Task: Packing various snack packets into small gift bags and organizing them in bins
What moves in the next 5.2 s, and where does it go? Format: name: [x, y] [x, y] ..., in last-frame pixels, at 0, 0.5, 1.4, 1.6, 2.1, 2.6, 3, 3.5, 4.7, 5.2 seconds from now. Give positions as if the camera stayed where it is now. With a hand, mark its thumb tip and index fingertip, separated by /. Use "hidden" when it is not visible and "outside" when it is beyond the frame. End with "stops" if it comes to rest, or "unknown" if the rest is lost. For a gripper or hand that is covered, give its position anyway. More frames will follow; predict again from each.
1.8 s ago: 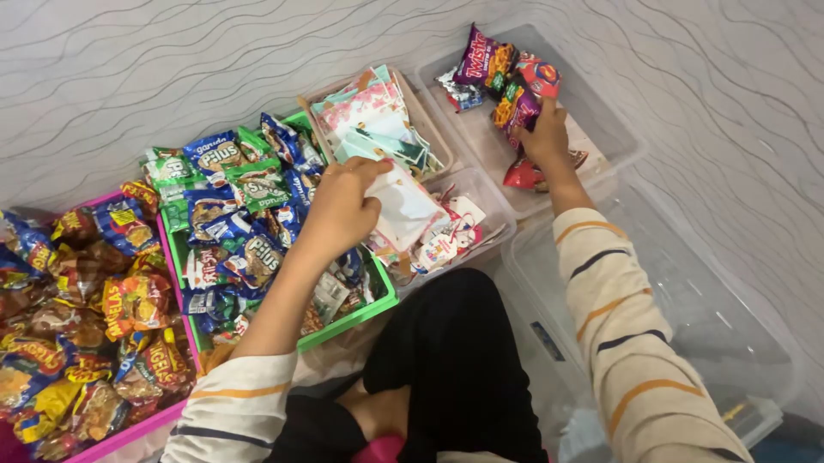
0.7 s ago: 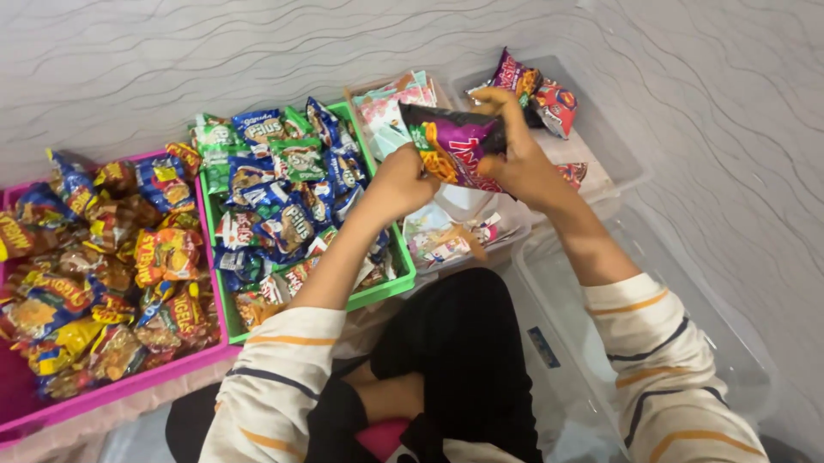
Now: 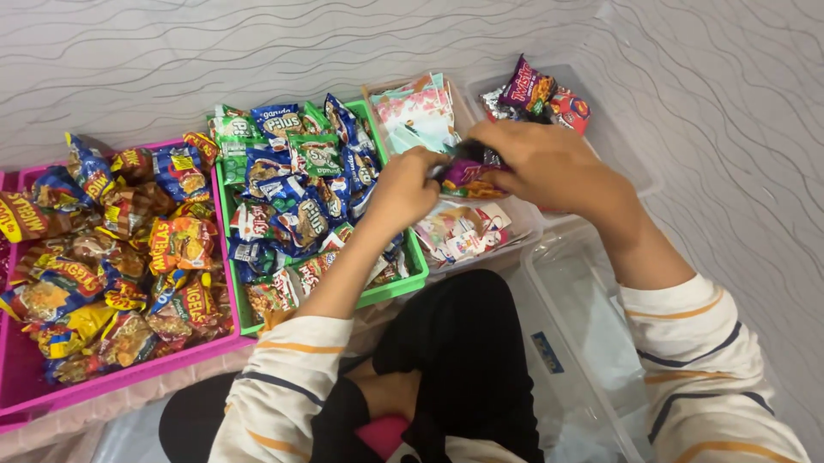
floral gift bag with ribbon: [461, 195] [454, 196] [390, 156] [377, 164] [332, 220] [317, 229] [328, 227] [345, 223] [563, 161] [545, 158]
purple Twistko snack packet: [471, 172] [462, 172] [449, 143] [414, 135] [326, 184] [314, 192] [323, 194] [329, 169] hidden hidden
left hand: [433, 186]/[452, 168] [438, 186]/[448, 141] [455, 195]/[457, 206] [444, 183]/[449, 210] [297, 184]/[292, 167] [267, 175]/[267, 171] [282, 191]/[293, 173] [316, 173]/[332, 152] [534, 131]/[562, 93] [511, 124]/[550, 89]
right hand: [488, 178]/[474, 142] [470, 196]/[459, 138] [446, 173]/[460, 122] [430, 162]/[442, 106] [342, 197]/[330, 174] [349, 211]/[325, 191] [359, 209]/[343, 186] [362, 208]/[359, 201] [550, 152]/[559, 161] [526, 150]/[532, 148]

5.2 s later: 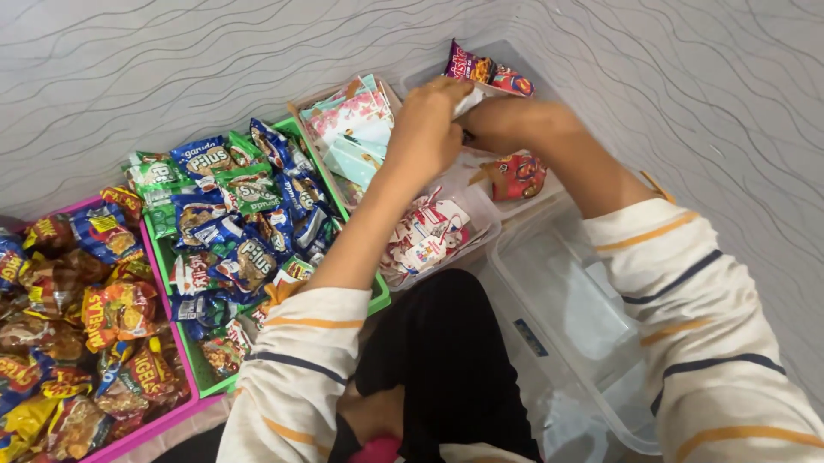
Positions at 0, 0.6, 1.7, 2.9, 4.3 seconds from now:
floral gift bag with ribbon: [483, 154] [374, 130] [166, 232] [121, 247] [298, 251]
purple Twistko snack packet: hidden [380, 133] [185, 241] [133, 256] hidden
white and red snack packet: [294, 273] [294, 273] [283, 198] hidden hidden
blue Pilus snack packet: hidden hidden [292, 259] [256, 264] [303, 221]
left hand: [438, 128]/[472, 84] [331, 96]/[353, 49] [80, 217]/[103, 165] [39, 247]/[58, 187] [270, 235]/[294, 188]
right hand: [465, 147]/[472, 143] [470, 51]/[457, 39] [303, 216]/[294, 172] [263, 275]/[239, 253] [323, 217]/[306, 208]

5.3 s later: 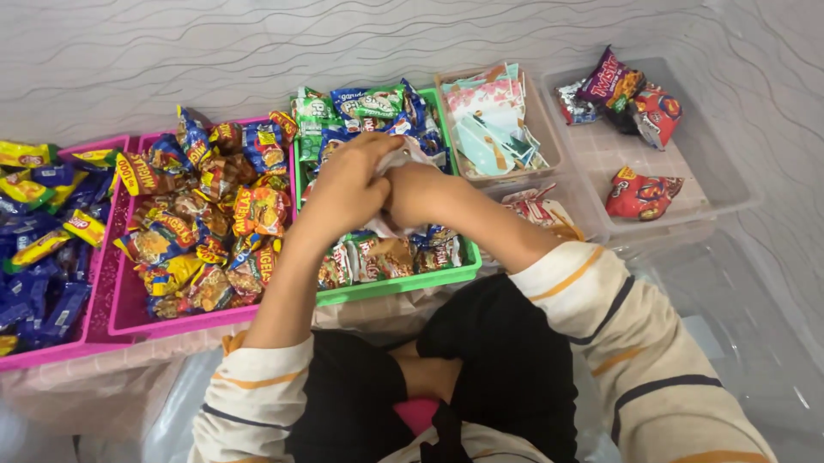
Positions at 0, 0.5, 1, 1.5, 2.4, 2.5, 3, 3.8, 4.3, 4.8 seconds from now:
floral gift bag with ribbon: [393, 206] [366, 194] [179, 235] [167, 239] [188, 254] [184, 261] [183, 267] outside outside outside
blue Pilus snack packet: hidden hidden [189, 228] [177, 246] [192, 246] hidden hidden hidden hidden hidden
orange Migelas noodle packet: [261, 211] [261, 211] [256, 204] [251, 198] [142, 174] [131, 202] [48, 213] outside outside outside
left hand: [380, 183]/[406, 144] [339, 176]/[359, 128] [144, 228]/[151, 179] [115, 249]/[120, 200] [139, 247]/[148, 198] [139, 243]/[146, 200] [153, 230]/[154, 194] outside outside outside
right hand: [378, 181]/[385, 177] [366, 189]/[375, 193] [184, 189]/[177, 193] [251, 200]/[255, 180] [166, 191]/[163, 153] [170, 222]/[149, 179] [182, 223]/[174, 219] outside [84, 289]/[109, 281] [115, 278]/[97, 261]

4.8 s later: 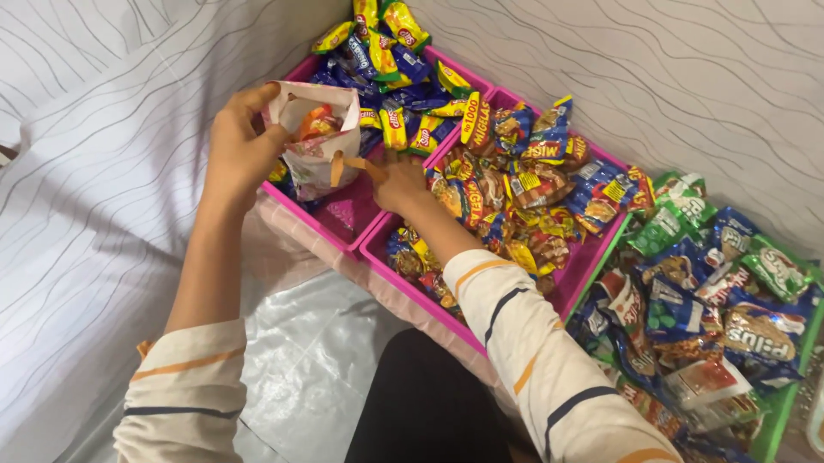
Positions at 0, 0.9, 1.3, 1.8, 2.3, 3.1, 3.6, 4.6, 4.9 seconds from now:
floral gift bag with ribbon: [318, 141] [333, 142] [333, 151] [355, 164] [367, 207] [551, 307] [662, 398] [683, 408] [712, 400]
orange Migelas noodle packet: [317, 123] [331, 127] [332, 139] [351, 156] hidden hidden hidden hidden [716, 387]
yellow and green Siip packet: [429, 132] [379, 145] [381, 158] [422, 74] [387, 176] hidden hidden hidden hidden
left hand: [277, 130]/[280, 86] [291, 142]/[300, 92] [293, 154]/[303, 104] [320, 163]/[332, 119] [350, 178]/[376, 130] [560, 268]/[593, 241] [698, 363]/[731, 331] [736, 382]/[741, 314] [707, 365]/[741, 315]
right hand: [375, 187]/[372, 160] [382, 149]/[390, 121] [387, 180]/[389, 123] [404, 103]/[416, 83] [388, 186]/[385, 188] [569, 293]/[579, 282] [686, 368]/[683, 350] [749, 398]/[695, 373] outside

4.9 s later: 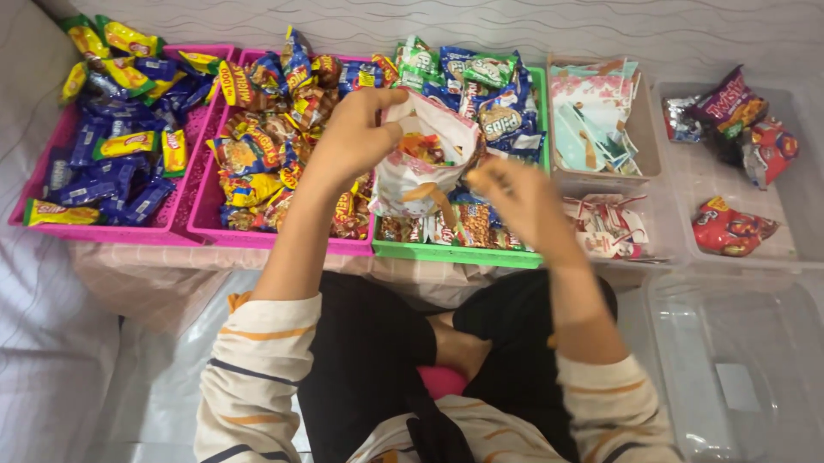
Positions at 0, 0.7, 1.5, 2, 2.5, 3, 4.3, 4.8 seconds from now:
floral gift bag with ribbon: [422, 157] [474, 160] [506, 158] [496, 158] [478, 161] [483, 160] [472, 169] [485, 177]
orange Migelas noodle packet: [418, 147] [470, 148] [505, 153] hidden hidden hidden hidden hidden
left hand: [391, 132]/[404, 92] [445, 141]/[451, 97] [532, 177]/[524, 201] [511, 179]/[506, 205] [491, 181]/[511, 190] [498, 180]/[517, 189] [482, 173]/[493, 186] [497, 186]/[511, 199]
right hand: [471, 177]/[470, 192] [483, 197]/[475, 206] [510, 236]/[506, 241] [498, 227]/[494, 217] [462, 252]/[464, 263] [472, 226]/[463, 234] [444, 304]/[456, 300] [483, 221]/[478, 221]

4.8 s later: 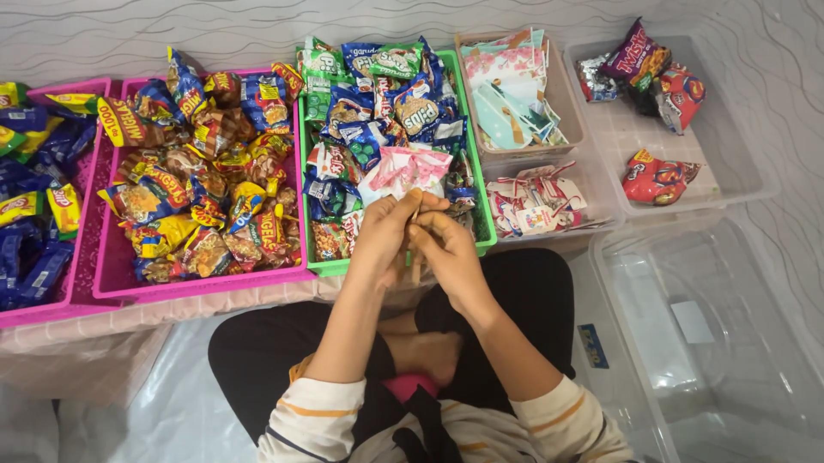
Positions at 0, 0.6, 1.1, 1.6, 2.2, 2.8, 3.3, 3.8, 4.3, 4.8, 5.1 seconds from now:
floral gift bag with ribbon: [404, 183] [404, 186] [404, 195] [399, 201] [421, 202] [406, 194] [408, 179] [410, 185] [416, 188] stops
red and white gift tag: hidden hidden hidden hidden hidden hidden hidden hidden hidden [557, 178] [505, 206]
left hand: [418, 190]/[435, 200] [413, 189]/[428, 203] [424, 205]/[435, 220] [435, 216]/[445, 219] [434, 225]/[438, 237] [427, 205]/[432, 227] [414, 199]/[434, 199] [420, 217]/[426, 212] [429, 220]/[436, 214] [427, 221]/[427, 214] [425, 230]/[427, 216]
right hand: [412, 229]/[407, 229] [409, 263]/[408, 266] [440, 205]/[438, 195] [428, 199]/[406, 195] [429, 171]/[427, 170] [425, 191]/[416, 191] [555, 158]/[552, 152] [541, 190]/[538, 187] [545, 190]/[540, 191] [578, 151]/[576, 141] [535, 177]/[531, 165]

